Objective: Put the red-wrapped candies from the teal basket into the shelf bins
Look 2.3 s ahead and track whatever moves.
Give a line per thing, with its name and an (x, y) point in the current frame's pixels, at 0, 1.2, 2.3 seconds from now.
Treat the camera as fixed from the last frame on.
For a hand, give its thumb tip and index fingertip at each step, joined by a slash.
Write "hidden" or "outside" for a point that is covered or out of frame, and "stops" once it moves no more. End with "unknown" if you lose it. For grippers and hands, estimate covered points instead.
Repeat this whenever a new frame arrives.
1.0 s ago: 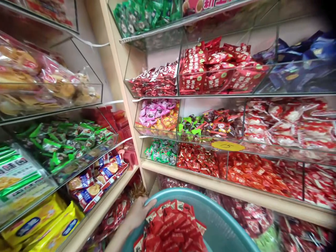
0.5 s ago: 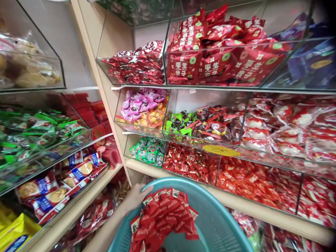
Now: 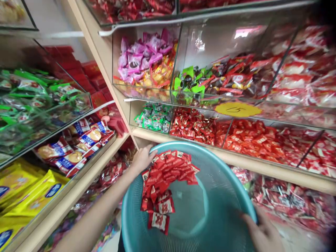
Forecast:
teal plastic basket: (189, 206) (196, 216) (186, 190)
left hand: (157, 154)/(153, 155) (163, 234)/(164, 227) (140, 156)/(145, 154)

